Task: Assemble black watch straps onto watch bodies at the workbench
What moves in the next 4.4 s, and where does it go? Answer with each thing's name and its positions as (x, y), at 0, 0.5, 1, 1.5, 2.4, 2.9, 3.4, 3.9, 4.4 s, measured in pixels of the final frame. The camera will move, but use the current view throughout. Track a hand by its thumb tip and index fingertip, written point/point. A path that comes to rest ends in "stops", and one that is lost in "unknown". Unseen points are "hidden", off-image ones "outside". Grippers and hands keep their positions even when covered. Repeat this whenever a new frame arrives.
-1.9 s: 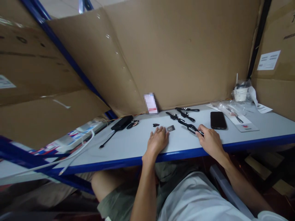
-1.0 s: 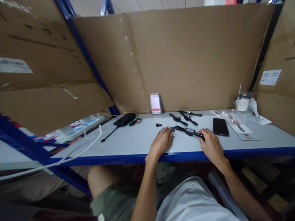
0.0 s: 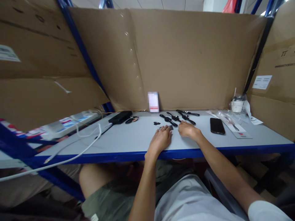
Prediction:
black smartwatch with strap: (182, 123) (189, 129) (191, 130) (192, 128) (183, 126) stops
left hand: (171, 132)/(171, 128) (166, 131)/(166, 124) (165, 132)/(168, 129) (165, 134)/(168, 130) (185, 129)/(186, 135) (184, 129)/(185, 134) (182, 130)/(185, 135) (185, 127)/(184, 133) (185, 129)/(187, 135)

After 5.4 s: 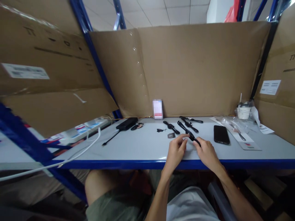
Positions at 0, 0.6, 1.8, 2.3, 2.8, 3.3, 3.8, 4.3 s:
left hand: (188, 139)/(191, 137) (187, 139)/(191, 136) (188, 140)/(191, 138) (186, 139)/(188, 133) (188, 140)/(189, 135) (188, 140)/(189, 138) (186, 141)/(185, 137) (183, 138)/(185, 140)

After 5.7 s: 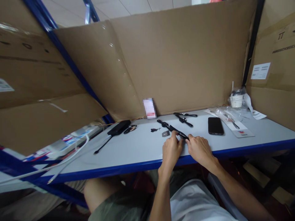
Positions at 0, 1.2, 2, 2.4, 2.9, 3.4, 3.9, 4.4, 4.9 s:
black smartwatch with strap: (181, 134) (181, 135) (181, 136) (181, 136) (181, 136) (182, 135) (181, 136) (182, 135) (190, 127)
left hand: (181, 139)/(180, 135) (178, 136)/(180, 140) (178, 136)/(180, 139) (178, 138)/(180, 140) (177, 136)/(179, 139) (180, 139)/(180, 137) (177, 135)/(179, 141) (178, 139)/(180, 135) (183, 144)/(188, 140)
right hand: (189, 140)/(189, 141) (188, 141)/(189, 142) (188, 141)/(188, 141) (188, 141)/(188, 142) (188, 141)/(188, 142) (188, 140)/(188, 142) (187, 141)/(187, 142) (188, 140)/(188, 140) (197, 136)/(198, 138)

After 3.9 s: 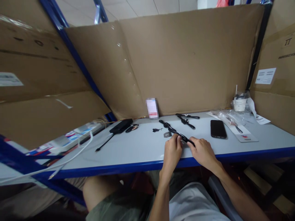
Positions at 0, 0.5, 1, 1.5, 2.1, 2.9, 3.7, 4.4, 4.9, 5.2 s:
black smartwatch with strap: (183, 138) (184, 137) (192, 129) (193, 130) (191, 132) (191, 132) (192, 131) (198, 125) (194, 134) (194, 135)
small gray square piece: hidden hidden (190, 135) (190, 135) (190, 135) (190, 135) (190, 135) (192, 135) (181, 136) (180, 137)
small black plastic piece: hidden (185, 144) (185, 144) (177, 135) (174, 134) (175, 137) (164, 134) (160, 135) stops
left hand: (179, 136)/(181, 142) (180, 140)/(182, 136) (185, 146)/(190, 142) (178, 145)/(183, 136) (170, 138)/(175, 133) (170, 137)/(175, 133) (165, 135)/(166, 135) (195, 144)/(193, 136) (185, 143)/(183, 137) (183, 142)/(182, 139)
right hand: (189, 143)/(189, 144) (190, 142)/(190, 142) (199, 138)/(199, 140) (199, 137)/(199, 138) (198, 139)/(198, 139) (198, 139)/(198, 139) (198, 138)/(198, 139) (203, 134)/(201, 134) (199, 139)/(200, 136) (203, 142)/(201, 137)

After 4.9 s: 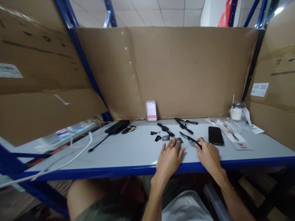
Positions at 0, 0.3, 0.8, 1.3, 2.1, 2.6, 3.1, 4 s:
black smartwatch with strap: (192, 139) (192, 140) (179, 130) (175, 127) stops
black smartwatch with strap: (183, 126) (183, 126) (183, 126) (183, 126) (193, 134) stops
small gray square piece: (165, 138) (165, 138) (165, 138) (165, 138) (169, 138) (172, 138) stops
left hand: (183, 148)/(181, 142) (181, 147)/(180, 143) (181, 147)/(181, 144) (182, 147)/(181, 144) (181, 142)/(176, 136) (185, 144)/(182, 135) (186, 144)/(184, 135) (182, 151)/(181, 141)
right hand: (198, 145)/(198, 142) (201, 148)/(199, 143) (188, 139)/(187, 133) (190, 140)/(189, 136) (197, 141)/(200, 139) (196, 141)/(199, 139) (197, 141)/(200, 142) (198, 141)/(201, 142)

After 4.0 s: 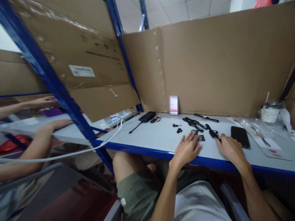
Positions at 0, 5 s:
left hand: (201, 146)/(200, 136) (153, 200)/(148, 214)

